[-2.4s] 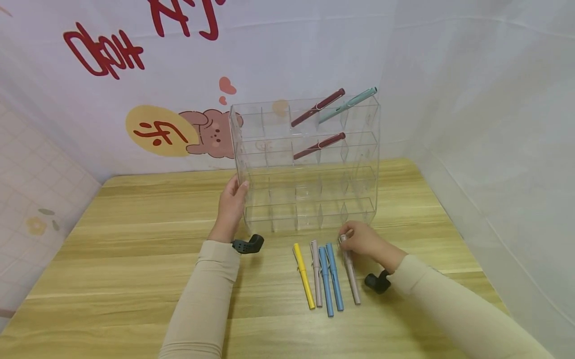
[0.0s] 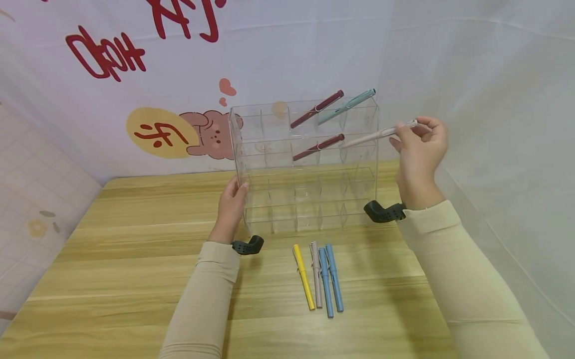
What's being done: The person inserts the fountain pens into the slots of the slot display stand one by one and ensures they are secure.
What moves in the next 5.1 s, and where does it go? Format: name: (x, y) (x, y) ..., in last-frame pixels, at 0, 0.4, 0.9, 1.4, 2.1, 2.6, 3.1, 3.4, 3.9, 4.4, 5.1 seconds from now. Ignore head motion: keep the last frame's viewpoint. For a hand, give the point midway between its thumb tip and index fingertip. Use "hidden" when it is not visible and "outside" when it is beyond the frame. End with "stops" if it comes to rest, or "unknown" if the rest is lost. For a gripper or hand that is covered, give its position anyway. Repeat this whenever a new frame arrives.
pale gray fountain pen: (379, 135) (366, 135) (353, 141) (348, 143) stops
right hand: (408, 118) (392, 120) (373, 127) (367, 129) (366, 131) (367, 132) (370, 159) (361, 183) (345, 219) (332, 243) (327, 252)

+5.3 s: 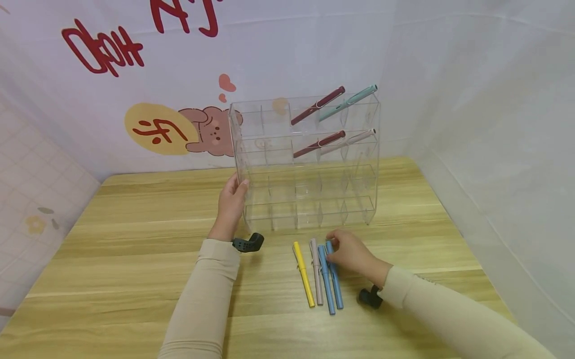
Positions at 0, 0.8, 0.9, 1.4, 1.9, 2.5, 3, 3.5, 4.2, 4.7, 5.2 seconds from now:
blue fountain pen: (335, 274) (336, 273) (336, 273) (339, 277) (340, 276) (343, 259) (344, 232) (344, 206) (345, 172) (339, 168) (329, 173)
right hand: (328, 251) (328, 252) (328, 252) (329, 254) (330, 254) (334, 228) (346, 202) (361, 180) (372, 158) (366, 161) (354, 166)

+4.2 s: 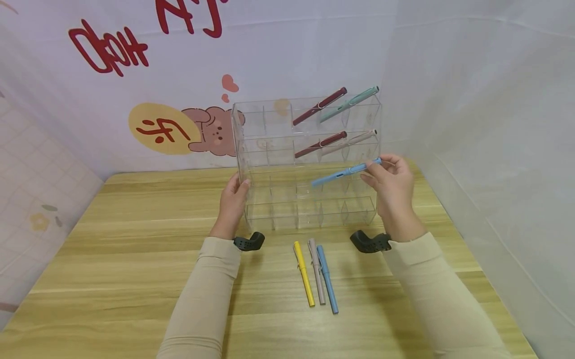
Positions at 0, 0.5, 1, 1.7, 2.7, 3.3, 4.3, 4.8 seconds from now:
blue fountain pen: (346, 173) (341, 168) (331, 173) (323, 179) stops
right hand: (373, 159) (367, 161) (355, 167) (342, 171) (343, 175) (334, 213) (321, 250) (320, 254)

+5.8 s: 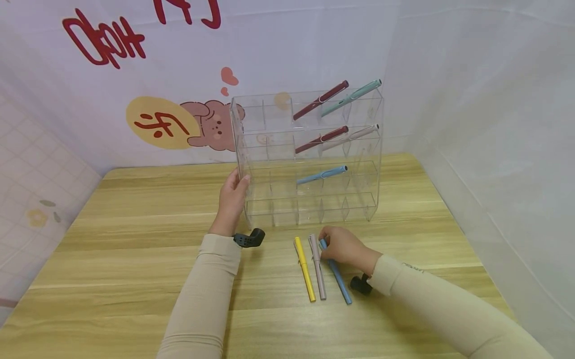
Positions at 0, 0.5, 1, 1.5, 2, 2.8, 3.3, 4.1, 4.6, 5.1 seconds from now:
blue fountain pen: (336, 271) (337, 267) (344, 252) (355, 228) (364, 198) (376, 163) (366, 163) (350, 172) stops
right hand: (322, 252) (325, 243) (339, 222) (356, 199) (376, 169) (401, 146) (393, 150) (370, 161) stops

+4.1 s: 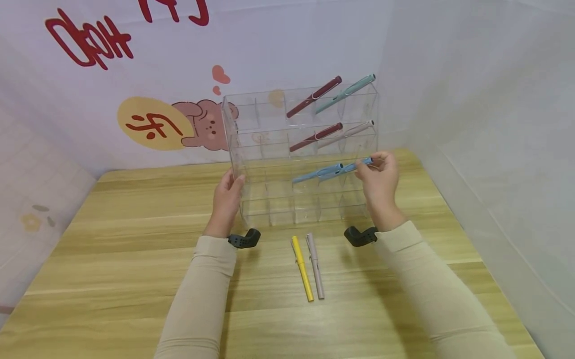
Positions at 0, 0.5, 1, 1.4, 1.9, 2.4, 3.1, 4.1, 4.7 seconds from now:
right hand: (366, 158) (365, 160) (366, 162) (367, 183) (339, 214) (319, 228) (309, 238) (306, 244) (310, 240)

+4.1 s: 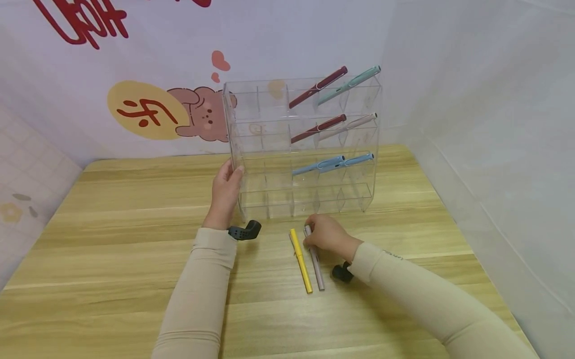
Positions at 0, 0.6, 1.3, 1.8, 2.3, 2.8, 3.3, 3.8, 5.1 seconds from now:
pale gray fountain pen: (314, 258) (317, 256) (324, 238) (333, 211) (341, 189) (335, 185) (324, 190) (319, 193) (317, 199)
right hand: (305, 238) (309, 234) (327, 208) (348, 186) (363, 172) (358, 173) (343, 180) (338, 185) (335, 194)

